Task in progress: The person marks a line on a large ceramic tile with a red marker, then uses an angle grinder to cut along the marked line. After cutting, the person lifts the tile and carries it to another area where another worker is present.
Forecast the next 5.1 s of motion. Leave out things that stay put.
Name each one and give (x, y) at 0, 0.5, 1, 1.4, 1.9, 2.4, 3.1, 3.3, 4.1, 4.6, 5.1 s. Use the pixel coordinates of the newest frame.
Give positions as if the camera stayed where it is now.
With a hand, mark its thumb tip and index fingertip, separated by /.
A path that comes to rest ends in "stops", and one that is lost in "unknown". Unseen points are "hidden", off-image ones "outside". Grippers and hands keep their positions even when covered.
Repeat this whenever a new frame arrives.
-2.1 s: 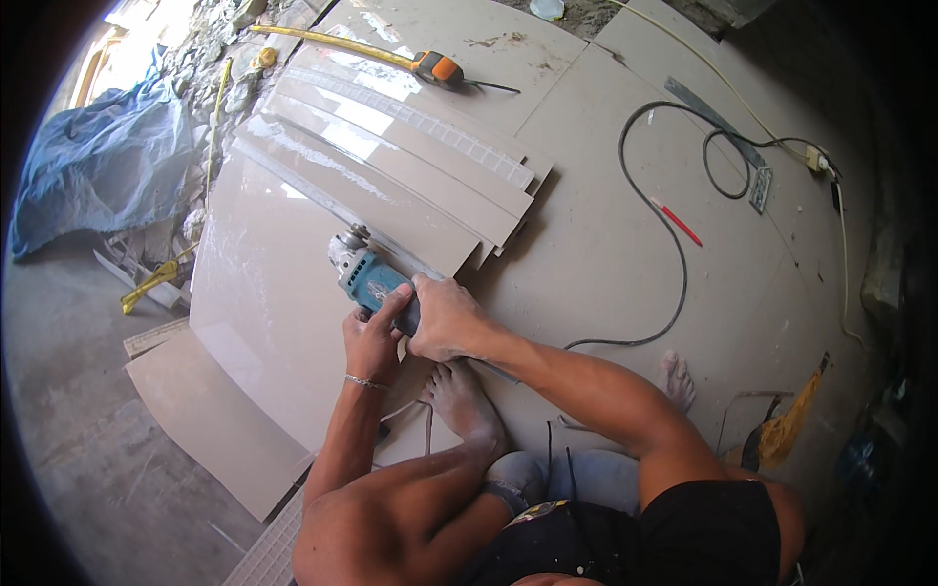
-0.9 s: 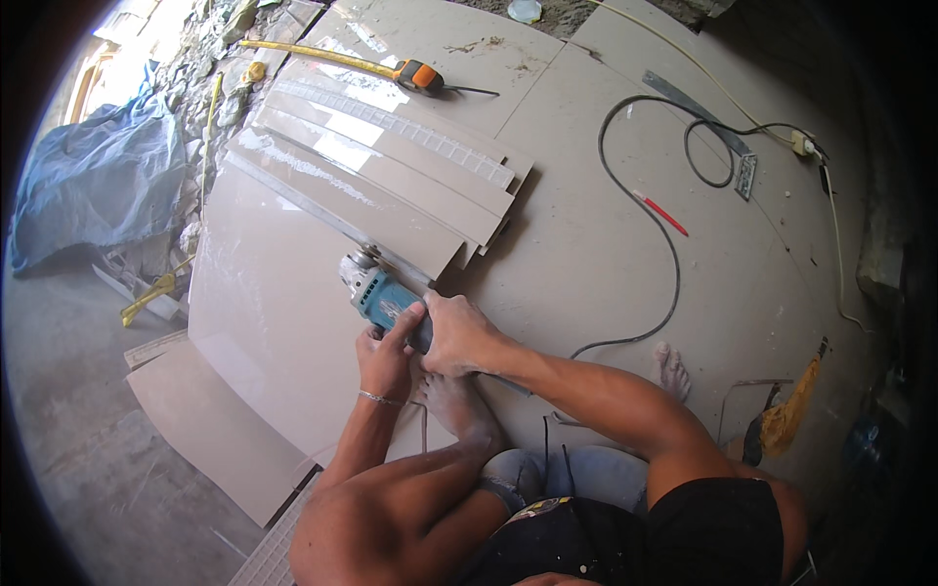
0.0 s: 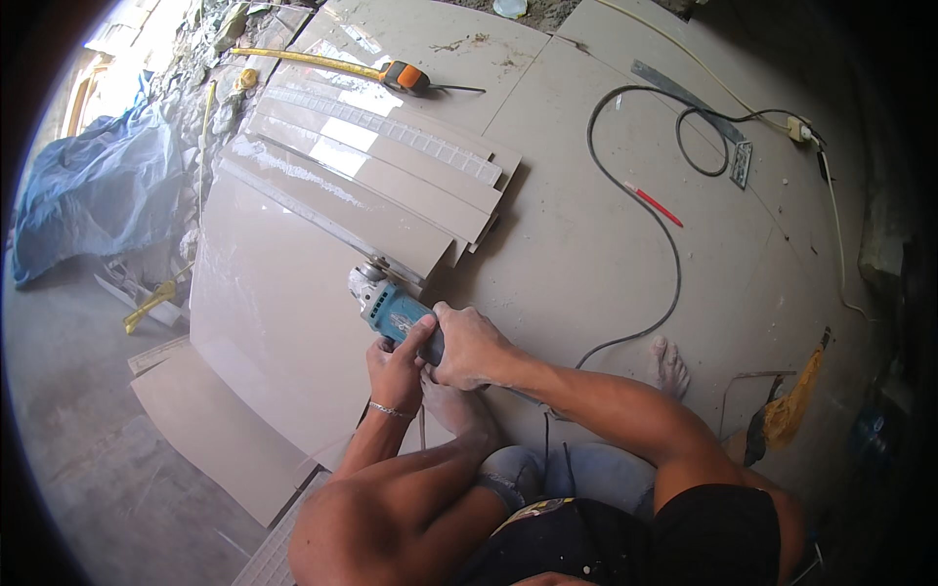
teal angle grinder: (396, 312) (405, 319) (344, 310) (311, 299) (303, 308) (370, 204) (513, 126) (536, 111) (556, 86) (568, 91) (571, 86)
left hand: (425, 319)/(423, 325) (437, 325)/(434, 332) (376, 321)/(364, 314) (354, 323)/(312, 318) (356, 325)/(326, 309) (409, 225)/(415, 215) (404, 273)/(369, 240) (358, 245)/(319, 220) (331, 230)/(300, 207) (248, 169)/(232, 164) (352, 288)/(329, 251)
right hand: (428, 368)/(448, 327) (448, 372)/(458, 333) (394, 360)/(398, 321) (375, 343)/(378, 309) (370, 337)/(376, 309) (400, 280)/(405, 225) (517, 194)/(534, 165) (543, 170)/(562, 139) (555, 127)/(585, 91) (561, 127)/(595, 95) (564, 124)/(599, 90)

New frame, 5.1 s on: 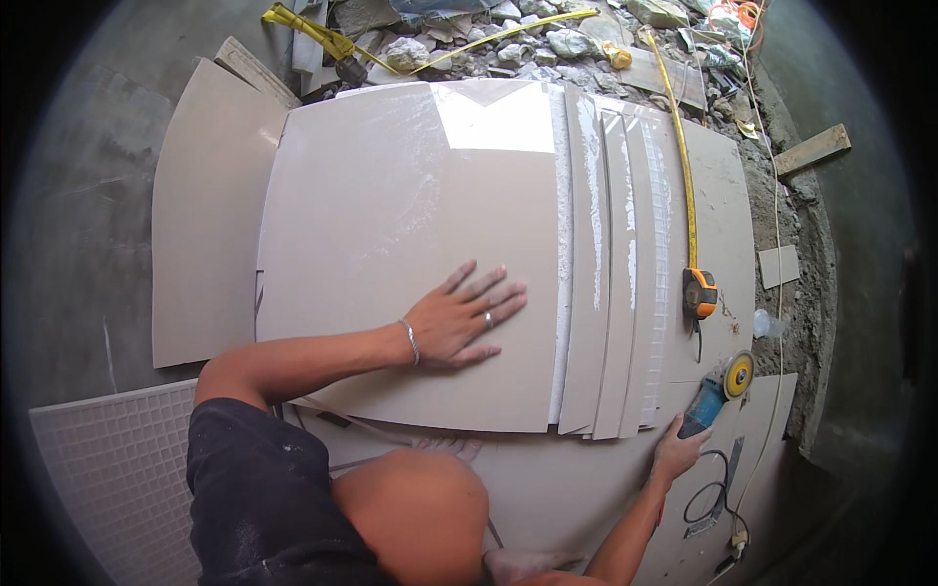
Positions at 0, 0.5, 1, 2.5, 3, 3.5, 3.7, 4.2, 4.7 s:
large glossy beige ceramic tile: (410, 252) (412, 248) (422, 245) (342, 122) (327, 81) (351, 148) (221, 500) hidden hidden
left hand: (497, 339)/(518, 290) (371, 91)/(342, 83) (295, 288)/(261, 282) (151, 172)/(142, 206) (156, 156)/(140, 179) (144, 215)/(132, 246) (52, 339)/(58, 371) unknown
right hand: (682, 415)/(714, 426) (678, 424)/(705, 435) (689, 427)/(719, 446) (697, 47)/(664, 39) outside (611, 197)/(596, 219) outside unknown

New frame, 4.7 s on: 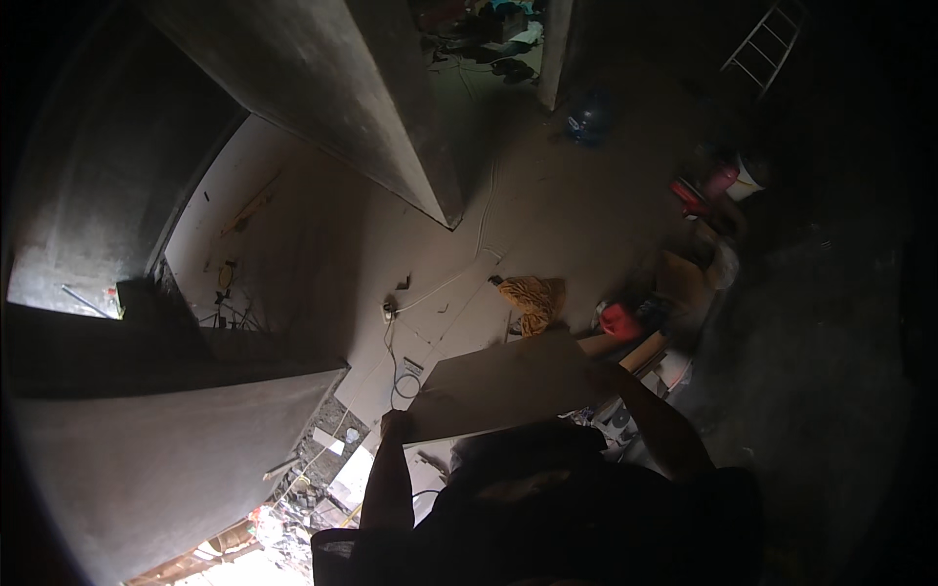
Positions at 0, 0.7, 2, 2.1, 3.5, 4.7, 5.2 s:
large glossy beige ceramic tile: (503, 388) (533, 236) (479, 86) (476, 83) outside outside outside
left hand: (406, 416)/(405, 422) (451, 292)/(449, 299) (455, 138)/(453, 150) (452, 134)/(450, 146) outside outside outside
right hand: (585, 380)/(585, 375) (603, 213)/(606, 216) (511, 53)/(507, 54) (505, 52)/(501, 53) outside outside outside

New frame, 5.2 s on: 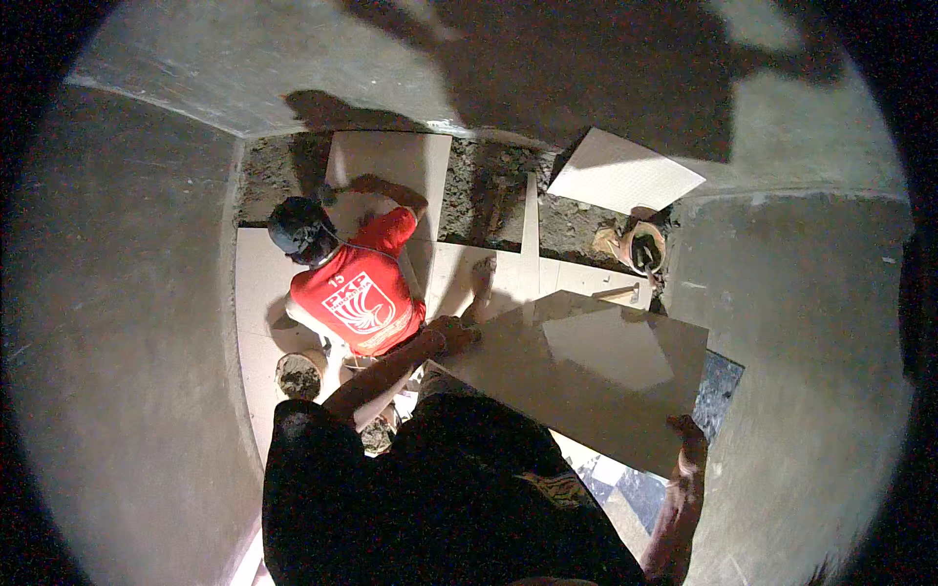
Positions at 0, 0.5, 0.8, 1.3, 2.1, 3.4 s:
large glossy beige ceramic tile: (583, 369) (611, 280) (605, 258) (654, 230) (668, 199) (620, 162)
left hand: (475, 345)/(471, 340) (684, 279)/(677, 272) (675, 268)/(673, 262) (638, 251)/(637, 245) (638, 208)/(637, 205) (591, 173)/(591, 167)
right hand: (670, 421)/(664, 417) (654, 306)/(650, 306) (645, 290)/(640, 288) (570, 274)/(564, 272) (683, 212)/(682, 205) (613, 330)/(627, 327)

